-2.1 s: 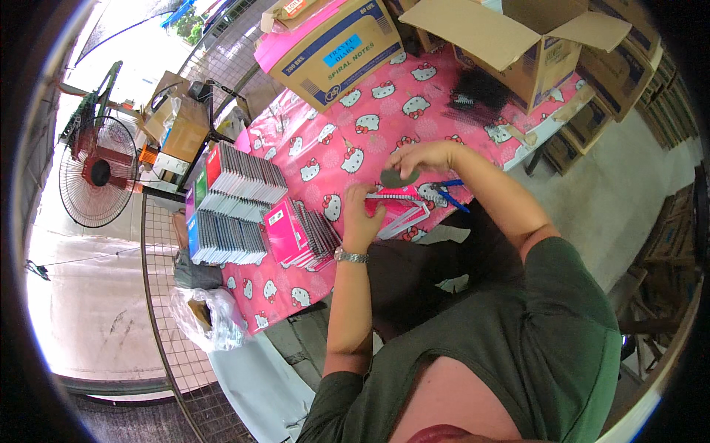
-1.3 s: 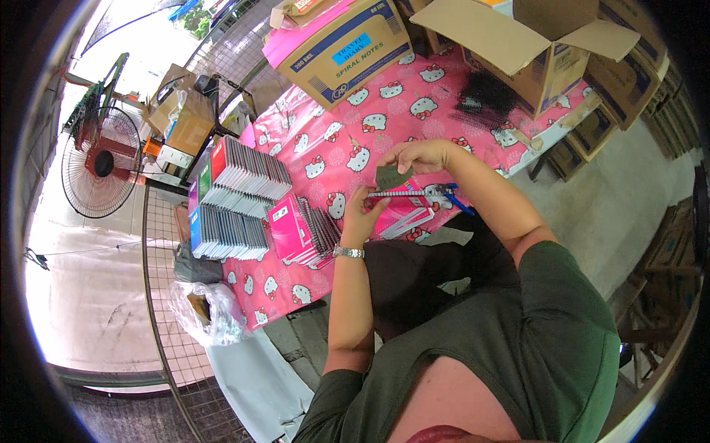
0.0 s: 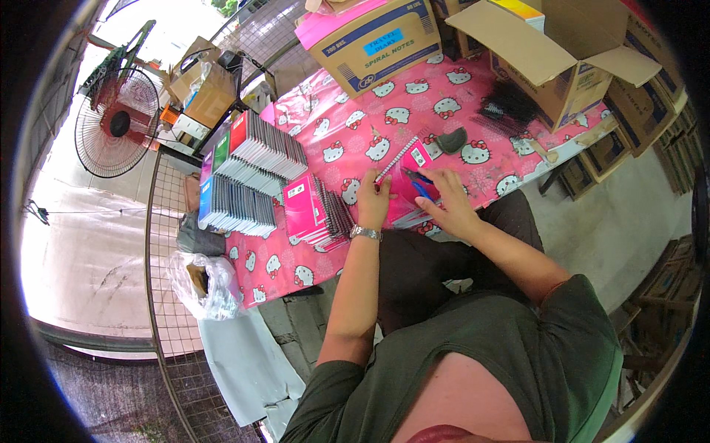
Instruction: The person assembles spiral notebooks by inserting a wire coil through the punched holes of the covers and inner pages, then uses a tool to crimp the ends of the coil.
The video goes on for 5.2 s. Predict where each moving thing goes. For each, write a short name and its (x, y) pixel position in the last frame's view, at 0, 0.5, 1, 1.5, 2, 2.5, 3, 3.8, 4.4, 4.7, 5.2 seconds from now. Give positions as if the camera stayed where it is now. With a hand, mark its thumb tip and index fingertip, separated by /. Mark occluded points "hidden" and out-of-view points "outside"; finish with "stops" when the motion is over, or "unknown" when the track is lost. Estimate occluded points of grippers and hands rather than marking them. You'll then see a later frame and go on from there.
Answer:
dark green rubber pad: (450, 141) (450, 141) (450, 141) (450, 141) (450, 141) (450, 141) (450, 141) (450, 141) (425, 169) (436, 175) (432, 168)
blue-handled pliers: (419, 183) (404, 193) (401, 192) (405, 200) (484, 186) stops
pink notebook: (406, 172) (404, 164) (410, 167) (402, 174) (299, 204) stops
black wire coil: hidden hidden hidden hidden hidden hidden (438, 174) (428, 179) (423, 194) (439, 189) (434, 191)
left hand: (388, 175)/(385, 174) (386, 177)/(384, 178) (383, 180)/(382, 176) (378, 182)/(375, 175) (293, 178)/(291, 166) (423, 210)/(424, 197) (413, 182)/(410, 173) (418, 184)/(415, 174) (414, 196)/(402, 184) (428, 194)/(414, 181) (424, 192)/(410, 177)
right hand: (420, 201)/(423, 170) (409, 207)/(409, 178) (404, 205)/(404, 177) (400, 203)/(396, 193) (474, 166)/(477, 149) (491, 131)/(489, 127) (436, 173)/(427, 165) (428, 180)/(422, 164) (428, 176)/(413, 171) (443, 185)/(431, 176) (434, 177)/(419, 173)

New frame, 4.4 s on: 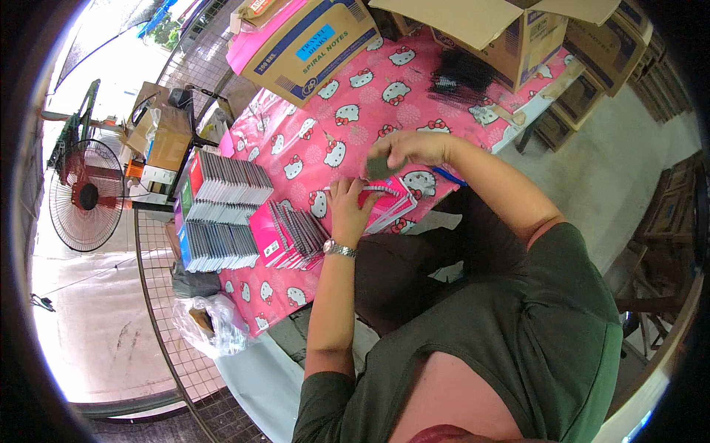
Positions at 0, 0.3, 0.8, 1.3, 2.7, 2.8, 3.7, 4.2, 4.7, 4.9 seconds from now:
dark green rubber pad: (382, 167) (395, 170) (388, 166) (368, 167) (419, 132) stops
blue-handled pliers: (446, 175) (446, 175) (446, 175) (446, 175) (354, 208) (356, 218) (451, 170) stops
pink notebook: (380, 199) (385, 196) (381, 196) (378, 192) (376, 179) (371, 183) (267, 227) stops
black wire coil: (388, 190) (403, 184) (398, 186) (382, 176) (370, 160) (367, 159) hidden hidden hidden hidden
black wire coil: hidden hidden hidden hidden hidden hidden (451, 85) (395, 171) stops
left hand: (380, 195)/(365, 185) (393, 191)/(375, 181) (389, 189)/(370, 178) (364, 188)/(356, 179) (353, 189)/(351, 179) (343, 189)/(339, 177) (399, 206)/(395, 191) (377, 187)/(373, 178) (378, 185)/(373, 179) (383, 185)/(377, 175)
right hand: (387, 174)/(372, 171) (404, 179)/(392, 171) (391, 175)/(376, 173) (374, 171)/(364, 171) (373, 215)/(367, 189) (368, 210)/(360, 196) (458, 104)/(454, 96) (401, 173)/(388, 169) (405, 175)/(393, 176) (404, 179)/(392, 171)

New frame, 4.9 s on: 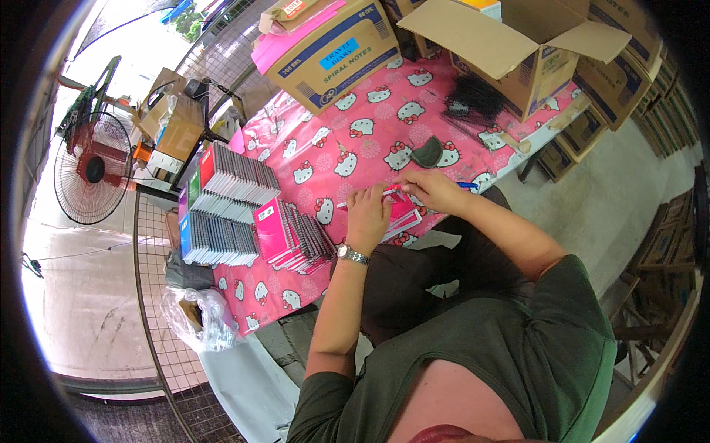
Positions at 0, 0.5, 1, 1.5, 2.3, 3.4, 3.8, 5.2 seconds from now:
dark green rubber pad: (427, 153) (420, 153) (408, 184) (396, 187) (380, 183) (422, 148) stops
blue-handled pliers: (465, 186) (465, 186) (465, 186) (465, 186) (465, 186) (368, 215) (354, 218) (458, 185)
pink notebook: (390, 207) (390, 205) (392, 213) (390, 208) (388, 207) (384, 189) (384, 183) (271, 228)
black wire coil: (401, 189) (405, 196) (408, 204) (406, 197) (395, 192) (377, 176) (376, 173) hidden
left hand: (390, 199)/(386, 189) (395, 204)/(391, 193) (399, 209)/(388, 197) (396, 206)/(385, 192) (377, 199)/(371, 191) (362, 190)/(357, 189) (361, 198)/(363, 188) (383, 203)/(379, 195)
right hand: (411, 195)/(400, 187) (414, 169)/(417, 151) (412, 193)/(397, 188) (410, 195)/(395, 189) (388, 187)/(375, 183) (387, 222)/(384, 190) (377, 217)/(372, 193) (421, 166)/(411, 157)

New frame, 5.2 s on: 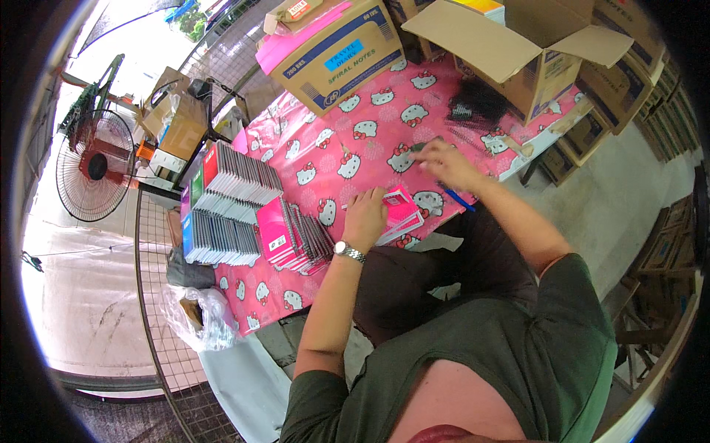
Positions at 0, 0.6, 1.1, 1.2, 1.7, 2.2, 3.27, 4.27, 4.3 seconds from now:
dark green rubber pad: (419, 148) (419, 148) (419, 148) (419, 148) (399, 168) (405, 188) (390, 183) (380, 186) (380, 184)
black wire coil: (420, 162) (406, 187) (405, 193) (403, 196) (400, 199) (408, 203) (395, 200) stops
left hand: (386, 205)/(382, 197) (391, 198)/(384, 193) (396, 199)/(392, 187) (396, 202)/(392, 191) (387, 209)/(377, 197) (392, 210)/(384, 199) (378, 208)/(374, 201) stops
right hand: (424, 168)/(414, 160) (412, 190)/(403, 185) (410, 194)/(404, 182) (406, 196)/(406, 186) (400, 173)/(394, 166) (409, 189)/(391, 187) (398, 187)/(385, 185) (386, 183)/(374, 189) (386, 179)/(371, 188)

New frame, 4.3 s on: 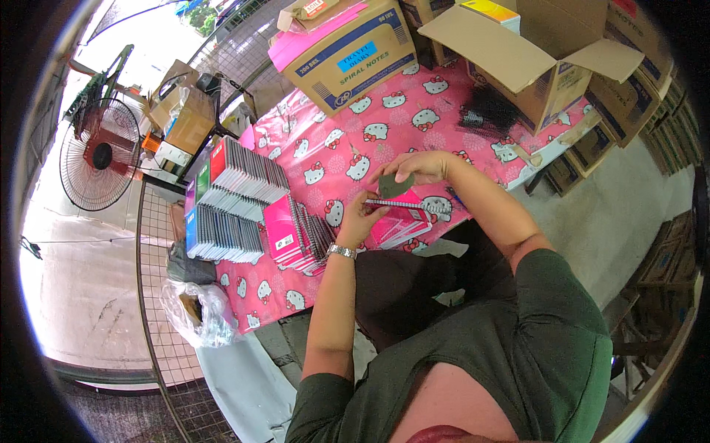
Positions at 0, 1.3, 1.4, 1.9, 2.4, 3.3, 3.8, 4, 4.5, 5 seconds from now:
dark green rubber pad: (395, 185) (398, 170) stops
blue-handled pliers: (485, 191) (485, 191) (485, 191) (485, 191) (458, 199) (380, 219) (374, 219) (378, 219) (380, 223) (386, 235)
pink notebook: (397, 210) (394, 197) (393, 199) (389, 208) (391, 192) (388, 195) (387, 185) (384, 185) (387, 187) (390, 196)
black wire coil: (404, 204) (379, 186) (378, 186) (366, 196) (379, 180) (383, 187) (373, 177) (370, 178) (373, 180) (374, 188)
left hand: (388, 208)/(381, 198) (374, 199)/(369, 192) (372, 198)/(366, 191) (370, 199)/(361, 191) (371, 197)/(364, 198) (371, 195)/(367, 197) (367, 199)/(363, 195) (362, 199)/(358, 196) (364, 201)/(365, 198) (364, 214)/(363, 211)
right hand: (398, 180)/(381, 188) (400, 167)/(392, 149) (394, 162)/(388, 140) (378, 196)/(371, 187) (460, 209)/(461, 185) (396, 219)/(392, 192) (387, 219)/(384, 191) (384, 222)/(379, 194) (386, 226)/(381, 200) (385, 223)/(379, 219)

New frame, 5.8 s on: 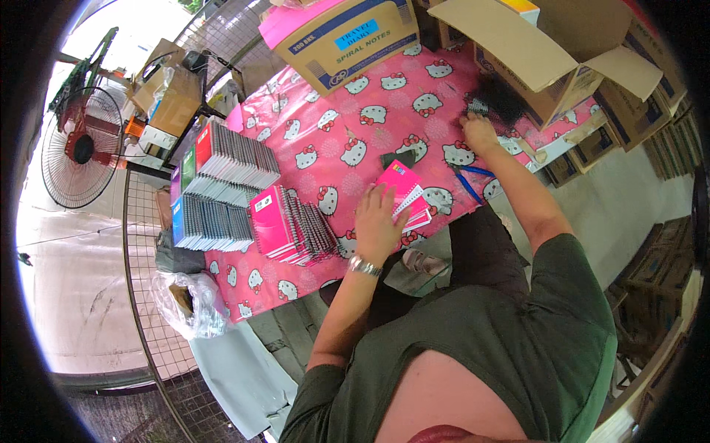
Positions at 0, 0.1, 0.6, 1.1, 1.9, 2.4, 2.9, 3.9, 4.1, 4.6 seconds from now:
dark green rubber pad: (397, 159) (397, 159) (397, 159) (397, 159) (397, 159) (397, 159) (389, 163) (396, 190) (389, 188) (388, 190)
pink notebook: (395, 187) (395, 193) (396, 206) (396, 205) (395, 203) (395, 205) (398, 205) (395, 213) stops
black wire coil: hidden (473, 111) (447, 165) (408, 192) (407, 197) (410, 198) (410, 213) (401, 205) (397, 199) (394, 204)
left hand: (403, 212)/(393, 190) (410, 221)/(404, 198) (378, 214)/(376, 200) (387, 211)/(385, 202) (392, 209)/(387, 201) (398, 208)/(396, 196) (399, 217)/(394, 204) (380, 211)/(371, 198) stops
right hand: (468, 129)/(464, 121) (470, 126)/(463, 116) (437, 177)/(437, 158) (413, 196)/(403, 190) (419, 198)/(403, 192) (412, 202)/(402, 184) (383, 173)/(393, 155) (409, 199)/(396, 191) (400, 196)/(389, 190) (395, 198)/(379, 195)

